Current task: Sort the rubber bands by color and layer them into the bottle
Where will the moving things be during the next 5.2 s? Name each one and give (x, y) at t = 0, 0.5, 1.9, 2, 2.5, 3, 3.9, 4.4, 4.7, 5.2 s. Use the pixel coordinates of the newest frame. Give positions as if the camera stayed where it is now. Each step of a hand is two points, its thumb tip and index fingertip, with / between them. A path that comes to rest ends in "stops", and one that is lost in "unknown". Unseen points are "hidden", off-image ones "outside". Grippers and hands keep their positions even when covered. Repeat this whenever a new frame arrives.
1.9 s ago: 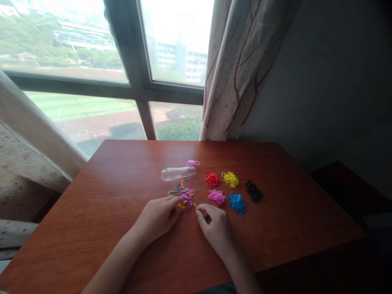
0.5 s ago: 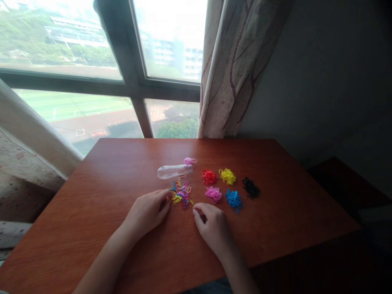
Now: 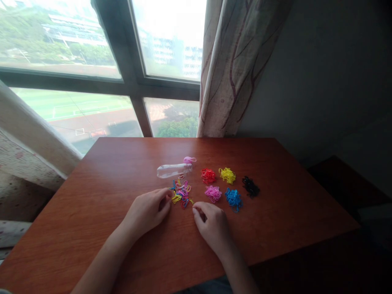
left hand: (168, 201)/(171, 200) (168, 199)/(170, 200) (181, 190)/(183, 192) (176, 194)/(179, 196) (172, 198)/(175, 199) (170, 199)/(175, 200) (170, 199)/(175, 200) (178, 207)/(185, 202) (178, 207)/(184, 208) (178, 207)/(189, 205)
right hand: (197, 210)/(192, 211) (197, 210)/(192, 212) (197, 210)/(192, 213) (197, 209)/(192, 211) (191, 205)/(186, 199) (191, 205)/(188, 205) stops

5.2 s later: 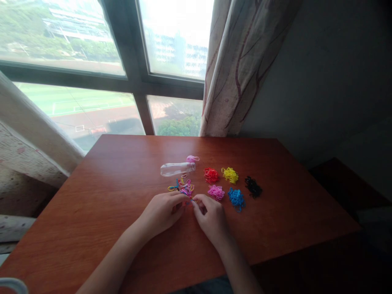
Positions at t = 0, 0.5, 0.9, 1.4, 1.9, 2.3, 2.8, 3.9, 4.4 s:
blue rubber band: (190, 201) (191, 201) (193, 199) (194, 198) (196, 198) (235, 197) hidden hidden hidden
red rubber band: (186, 203) (187, 202) (189, 199) (189, 199) (190, 198) (187, 202) (187, 202) (208, 172) hidden
left hand: (181, 206)/(192, 203) (182, 205)/(192, 203) (187, 203)/(190, 195) (190, 202)/(189, 203) (186, 201)/(187, 202) (184, 200)/(187, 201) (183, 201)/(187, 201) (204, 176)/(205, 178) (192, 182)/(193, 185)
right hand: (195, 203)/(192, 202) (196, 202)/(193, 201) (197, 201)/(195, 201) (198, 200)/(197, 201) (201, 200)/(199, 200) (235, 201)/(235, 199) (244, 199)/(244, 197) (197, 216)/(192, 219) (198, 214)/(193, 217)

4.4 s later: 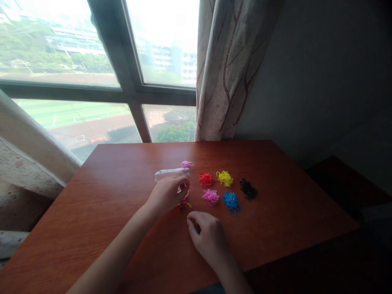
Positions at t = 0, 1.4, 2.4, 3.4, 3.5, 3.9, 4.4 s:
yellow rubber band: (189, 205) (190, 204) (225, 177) hidden hidden hidden hidden
left hand: (186, 187)/(187, 190) (170, 210)/(175, 212) (169, 210)/(176, 211) (166, 207)/(172, 202) (167, 206)/(172, 201) (171, 209)/(177, 203) (181, 216)/(176, 216)
right hand: (193, 220)/(188, 224) (195, 208)/(193, 213) (229, 178)/(229, 179) (194, 211)/(190, 213) stops

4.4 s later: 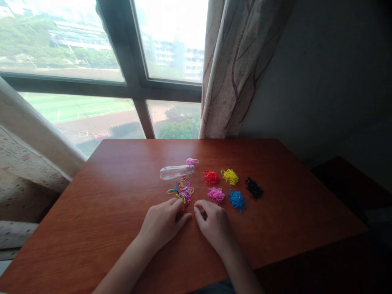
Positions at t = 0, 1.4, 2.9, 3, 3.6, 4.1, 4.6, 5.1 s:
red rubber band: hidden hidden (175, 199) (175, 199) (201, 183) (203, 177) (209, 173) hidden
left hand: (186, 213)/(180, 213) (177, 207)/(178, 206) (171, 205)/(174, 205) (172, 205)/(174, 205) (197, 186)/(198, 189) (199, 180)/(201, 179) (206, 174)/(208, 176) (191, 189)/(192, 190)
right hand: (198, 209)/(195, 211) (197, 209)/(194, 211) (192, 215)/(190, 205) (194, 214)/(193, 206) (197, 212)/(192, 211) stops

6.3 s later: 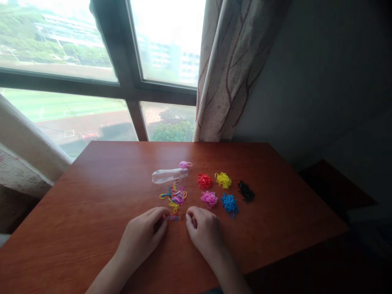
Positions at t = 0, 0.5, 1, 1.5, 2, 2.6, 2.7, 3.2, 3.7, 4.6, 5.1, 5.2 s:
black rubber band: (185, 215) (250, 193) (249, 192) hidden hidden hidden hidden hidden hidden hidden hidden hidden
red rubber band: (172, 218) (172, 218) (172, 218) (172, 218) (173, 218) (175, 217) (175, 218) (176, 218) (175, 219) (203, 175) hidden hidden
blue rubber band: (176, 219) (176, 219) (176, 219) (176, 219) (176, 219) (179, 217) (179, 217) (181, 219) (180, 219) (183, 214) stops
left hand: (166, 219)/(169, 219) (166, 219)/(169, 220) (167, 219)/(170, 221) (166, 220)/(171, 220) (168, 220)/(171, 221) (168, 222)/(173, 221) (169, 223)/(174, 221) (168, 222)/(175, 214) (168, 223)/(174, 222) (201, 177)/(203, 177) (178, 194)/(180, 195) (174, 199)/(175, 200)
right hand: (191, 216)/(187, 221) (254, 191)/(254, 192) (253, 189)/(252, 189) (197, 210)/(193, 213) (191, 218)/(187, 219) (187, 222)/(183, 220) (186, 223)/(181, 219) (187, 222)/(182, 223) (188, 220)/(183, 221) (191, 217)/(185, 217) stops

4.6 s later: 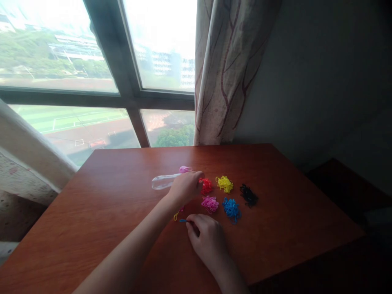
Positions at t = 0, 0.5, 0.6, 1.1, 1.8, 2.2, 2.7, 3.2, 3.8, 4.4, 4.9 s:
blue rubber band: (183, 220) (182, 220) (183, 221) (185, 220) (238, 216) (237, 219) (236, 223) stops
yellow rubber band: (176, 217) (176, 217) (176, 217) (176, 217) (176, 217) (176, 217) (176, 217) (176, 217) (175, 216) (175, 216) (197, 199)
left hand: (201, 182)/(203, 181) (177, 200)/(180, 201) (173, 205)/(175, 206) (172, 218)/(175, 220) (172, 218)/(174, 220) (171, 219)/(173, 220) (166, 215)/(169, 214) (168, 216)/(171, 210) (167, 217)/(169, 218) (168, 219)/(170, 219) (189, 202)/(191, 204)
right hand: (191, 224)/(186, 224) (191, 224)/(186, 226) (191, 224)/(187, 225) (193, 226)/(188, 228) (244, 222)/(242, 219) (233, 221)/(230, 217) (186, 211)/(181, 213) (188, 219)/(182, 219) (188, 220)/(182, 222) (188, 220)/(182, 220) (189, 221)/(185, 225)

